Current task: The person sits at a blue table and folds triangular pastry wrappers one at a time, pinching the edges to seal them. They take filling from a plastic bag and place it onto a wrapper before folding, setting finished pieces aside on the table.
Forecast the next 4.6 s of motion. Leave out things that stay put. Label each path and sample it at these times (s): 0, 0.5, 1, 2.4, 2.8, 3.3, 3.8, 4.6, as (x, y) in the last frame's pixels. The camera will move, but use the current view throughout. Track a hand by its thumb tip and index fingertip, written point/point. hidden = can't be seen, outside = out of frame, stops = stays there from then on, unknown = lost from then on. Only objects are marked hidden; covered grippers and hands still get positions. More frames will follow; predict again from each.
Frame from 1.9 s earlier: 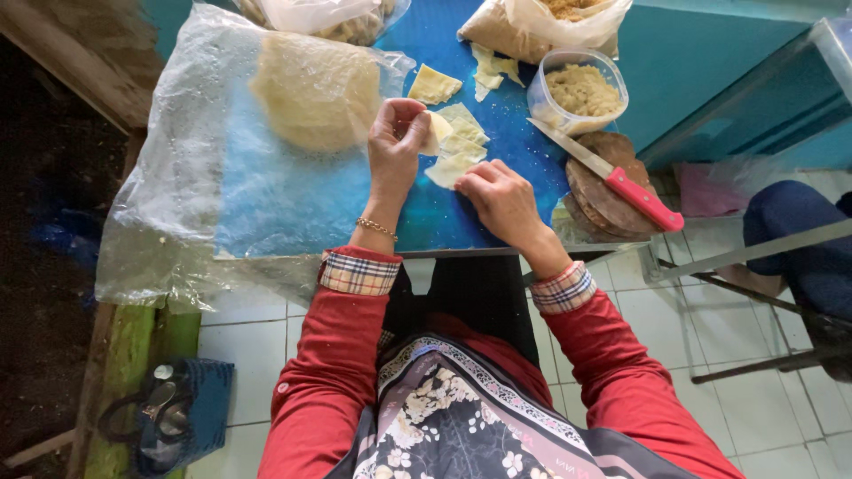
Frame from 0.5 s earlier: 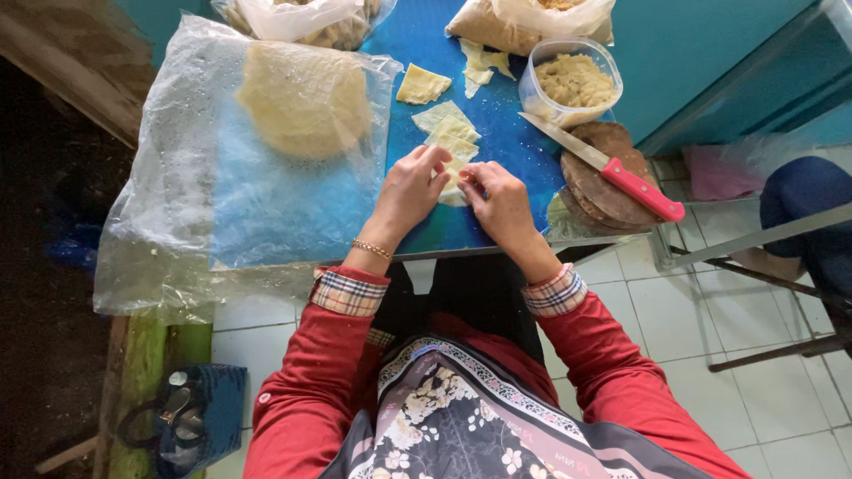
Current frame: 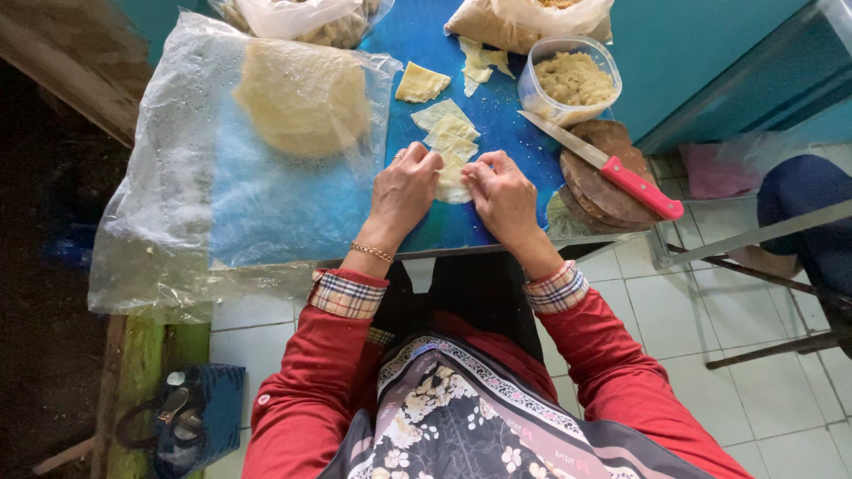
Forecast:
left hand: (436, 174)/(437, 169) (436, 182)/(440, 177) (440, 181)/(442, 178) (439, 199)/(441, 196) (442, 207)/(446, 203) (446, 215)/(449, 208) (448, 215)/(452, 209) (451, 220)/(449, 214)
right hand: (465, 179)/(466, 170) (564, 120)/(574, 105) (563, 116)/(567, 106) (501, 168)/(456, 155) (491, 160)/(448, 147) (501, 137)/(455, 125) (502, 127)/(467, 109) (505, 144)/(463, 126)

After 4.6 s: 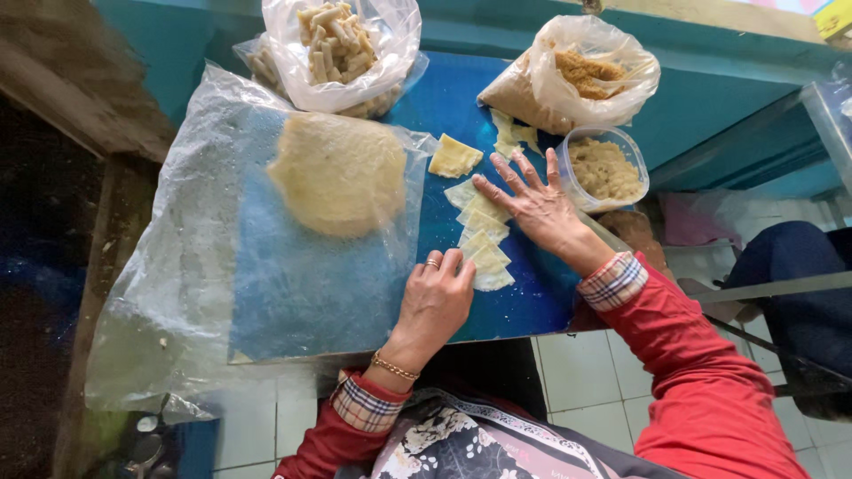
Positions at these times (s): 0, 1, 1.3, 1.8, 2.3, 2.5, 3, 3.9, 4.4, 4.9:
plastic bag of brown filling: (575, 77) (575, 77) (575, 77) (575, 77) (555, 87) stops
left hand: (465, 280)/(464, 275) (462, 284)/(464, 274) (460, 285)/(462, 275) (454, 290)/(459, 277) stops
right hand: (515, 198)/(476, 177) (511, 220)/(470, 201) (530, 184)/(514, 150) (611, 180)/(616, 159) (610, 82)/(611, 72) (610, 77)/(608, 73) (601, 52)/(605, 63) (554, 100)/(553, 88) (548, 84)/(539, 80) (572, 80)/(560, 78)

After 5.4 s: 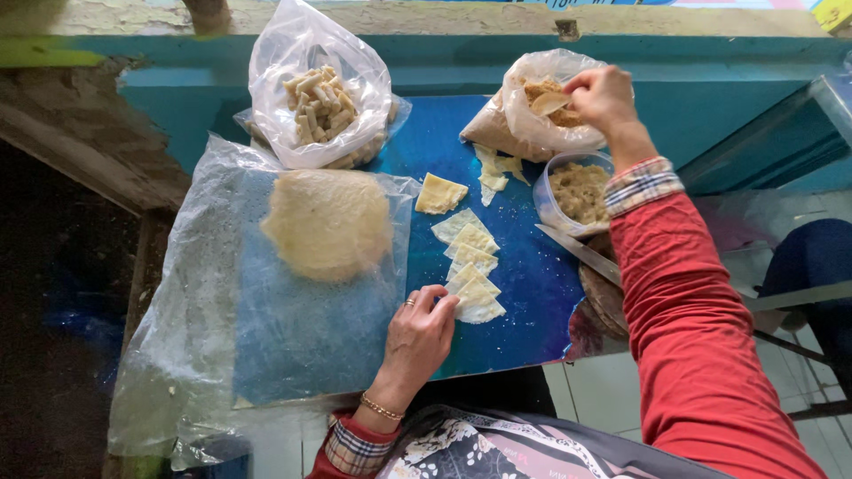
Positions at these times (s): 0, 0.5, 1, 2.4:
small white plastic spoon: (551, 102) (549, 107) (579, 106) (485, 300)
right hand: (571, 85)/(557, 88) (557, 96)/(546, 94) (604, 101)/(594, 97) (522, 327)/(503, 309)

